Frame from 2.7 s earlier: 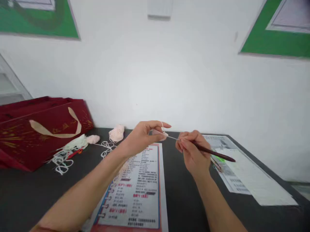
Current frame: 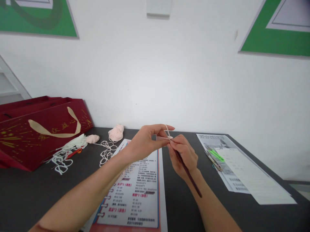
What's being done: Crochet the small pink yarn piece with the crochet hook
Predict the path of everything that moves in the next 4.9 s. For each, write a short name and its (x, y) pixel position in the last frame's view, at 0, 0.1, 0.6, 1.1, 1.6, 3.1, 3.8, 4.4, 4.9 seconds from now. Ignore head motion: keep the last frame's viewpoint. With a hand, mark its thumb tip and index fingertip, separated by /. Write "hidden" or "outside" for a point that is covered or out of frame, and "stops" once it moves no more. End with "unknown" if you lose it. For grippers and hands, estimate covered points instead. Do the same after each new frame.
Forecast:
crochet hook with dark red handle: (184, 164) (183, 165) (196, 145) (197, 156) (190, 151) (201, 148) (186, 164) (193, 153) (198, 153)
small pink crochet piece: (165, 140) (165, 142) (161, 134) (160, 133) (164, 140) (162, 137) (165, 138) (165, 135) (161, 134)
left hand: (171, 140)/(175, 134) (173, 142)/(176, 131) (169, 132)/(170, 124) (167, 134)/(170, 129) (172, 140)/(176, 126) (170, 136)/(168, 137) (171, 139)/(173, 141) (171, 134)/(172, 126) (168, 134)/(168, 131)
right hand: (169, 147)/(168, 150) (169, 148)/(167, 150) (179, 136)/(182, 141) (178, 144)/(181, 146) (173, 141)/(175, 143) (180, 140)/(185, 144) (170, 146)/(170, 147) (175, 139)/(178, 142) (178, 142)/(180, 145)

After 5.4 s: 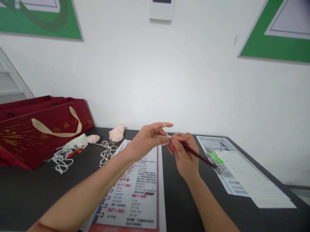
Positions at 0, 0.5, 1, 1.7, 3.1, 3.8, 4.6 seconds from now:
crochet hook with dark red handle: (191, 151) (193, 148) (197, 147) (201, 149) (197, 145) (196, 144) (195, 147)
small pink crochet piece: (164, 140) (160, 141) (157, 146) (162, 140) (162, 135) (164, 139) (160, 141)
left hand: (172, 139)/(174, 126) (164, 136)/(170, 126) (161, 142)/(171, 134) (170, 140)/(172, 131) (169, 134)/(171, 126) (170, 139)/(173, 131) (164, 136)/(170, 125)
right hand: (174, 141)/(176, 143) (177, 142)/(179, 143) (180, 146)/(184, 147) (181, 142)/(185, 145) (181, 137)/(185, 143) (181, 139)/(186, 145) (179, 141)/(182, 142)

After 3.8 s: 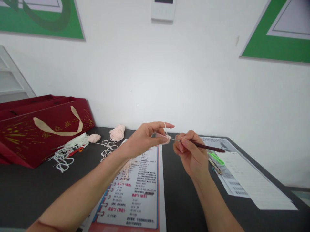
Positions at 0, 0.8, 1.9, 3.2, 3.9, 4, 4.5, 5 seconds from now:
crochet hook with dark red handle: (197, 144) (196, 147) (203, 150) (184, 162) (186, 136) (187, 127) (166, 141) (155, 225)
small pink crochet piece: (165, 139) (161, 141) (165, 139) (170, 141) (161, 129) (159, 121) (130, 129) (117, 186)
printed crochet pattern sheet with pink border: (134, 188) (134, 188) (134, 188) (134, 188) (134, 188) (136, 188) (147, 168) (151, 169)
left hand: (170, 139)/(173, 131) (165, 136)/(171, 125) (171, 137)/(173, 126) (180, 138)/(183, 129) (167, 118)/(167, 117) (166, 109)/(167, 107) (138, 111)/(140, 109) (128, 163)/(137, 146)
right hand: (181, 140)/(187, 145) (180, 141)/(183, 142) (184, 140)/(187, 145) (173, 147)/(172, 148) (165, 146)/(163, 138) (132, 179)/(132, 164) (138, 184)/(140, 162) (137, 185)/(127, 186)

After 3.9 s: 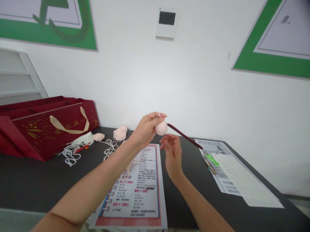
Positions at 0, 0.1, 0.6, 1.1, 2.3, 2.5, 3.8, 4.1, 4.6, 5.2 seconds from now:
crochet hook with dark red handle: (181, 133) (182, 126) (165, 134) (156, 190) (200, 201) (208, 206) (173, 124) (178, 124) (178, 123) (175, 121)
small pink crochet piece: (161, 128) (160, 121) (139, 125) (129, 165) (134, 166) (133, 168) (141, 121) (142, 122) (140, 126) (141, 127)
printed crochet pattern sheet with pink border: (136, 182) (138, 180) (147, 166) (150, 167) stops
left hand: (166, 119)/(167, 118) (166, 112)/(167, 110) (145, 112)/(146, 110) (138, 148)/(144, 138) (145, 165)/(144, 132) (144, 165)/(146, 152) (144, 114)/(152, 104) (145, 116)/(154, 108) (144, 120)/(155, 114) (145, 122)/(155, 117)
right hand: (164, 143)/(163, 137) (134, 172)/(134, 159) (139, 179)/(141, 159) (143, 167)/(137, 164) (167, 173)/(170, 182) (170, 175)/(173, 184) (159, 119)/(159, 120) (162, 121)/(163, 121) (163, 124)/(164, 123) (164, 121)/(167, 122)

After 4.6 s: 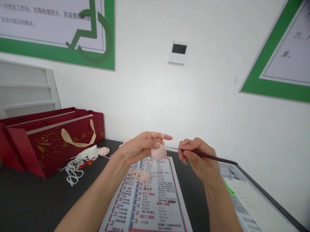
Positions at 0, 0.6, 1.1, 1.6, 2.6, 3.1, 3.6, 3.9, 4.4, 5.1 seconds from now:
crochet hook with dark red handle: (201, 154) (198, 151) (191, 148) (198, 151) (183, 168) (176, 167) (191, 159) (195, 151) (172, 166) (194, 152)
small pink crochet piece: (158, 151) (159, 152) (164, 148) (163, 146) (158, 139) (162, 145) (155, 139) (158, 142) (160, 147) (155, 150)
left hand: (163, 146)/(172, 138) (163, 147)/(172, 141) (170, 146)/(172, 134) (169, 145)/(170, 133) (163, 139)/(165, 129) (168, 141)/(169, 131) (161, 138)/(160, 141) (163, 143)/(163, 143) (167, 142)/(169, 133) (160, 147)/(167, 137)
right hand: (183, 152)/(186, 152) (185, 148)/(188, 150) (178, 142)/(180, 148) (180, 144)/(183, 150) (169, 153)/(168, 157) (166, 153)/(162, 154) (173, 148)/(174, 150) (178, 144)/(182, 151) (165, 152)/(162, 152) (178, 149)/(181, 149)

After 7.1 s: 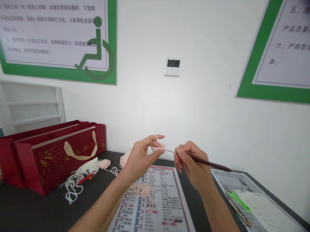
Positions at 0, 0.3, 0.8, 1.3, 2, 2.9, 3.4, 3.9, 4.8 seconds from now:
crochet hook with dark red handle: (198, 159) (195, 175) (185, 180) (183, 174) (193, 170) (194, 156) (198, 159) (196, 158) (191, 169)
small pink crochet piece: (159, 148) (157, 148) (156, 148) (161, 154) (153, 146) (158, 155) (158, 156) (158, 159) (161, 157)
left hand: (164, 148)/(164, 148) (163, 147)/(165, 140) (161, 148)/(162, 147) (167, 149)/(167, 137) (160, 146)/(162, 141) (163, 153)/(168, 140) (164, 154)/(170, 144) (165, 159)/(172, 147) (167, 153)/(167, 136)
right hand: (178, 151)/(182, 158) (173, 158)/(174, 163) (169, 161)/(167, 163) (168, 161)/(166, 160) (173, 158)/(174, 161) (177, 150)/(181, 155) (178, 152)/(184, 159) (178, 153)/(185, 158) (170, 155)/(170, 159)

